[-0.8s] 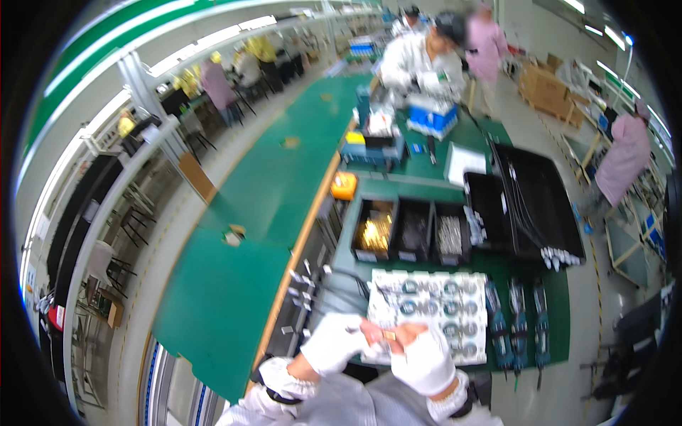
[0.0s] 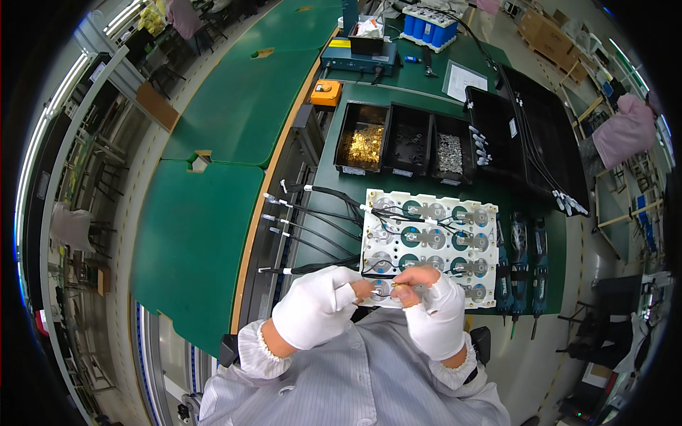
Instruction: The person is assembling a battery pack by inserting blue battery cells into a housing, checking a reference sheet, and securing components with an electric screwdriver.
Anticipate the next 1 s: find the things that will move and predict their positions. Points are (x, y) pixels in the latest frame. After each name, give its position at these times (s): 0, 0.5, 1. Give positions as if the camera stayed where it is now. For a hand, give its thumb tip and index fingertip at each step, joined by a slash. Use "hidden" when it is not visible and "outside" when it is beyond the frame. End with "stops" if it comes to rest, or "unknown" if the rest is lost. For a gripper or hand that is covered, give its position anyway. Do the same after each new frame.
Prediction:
small piece of gold tape: (397, 285) (380, 288) (382, 284)
left hand: (351, 300)/(369, 290) (364, 295)/(368, 285) (376, 298)/(375, 293)

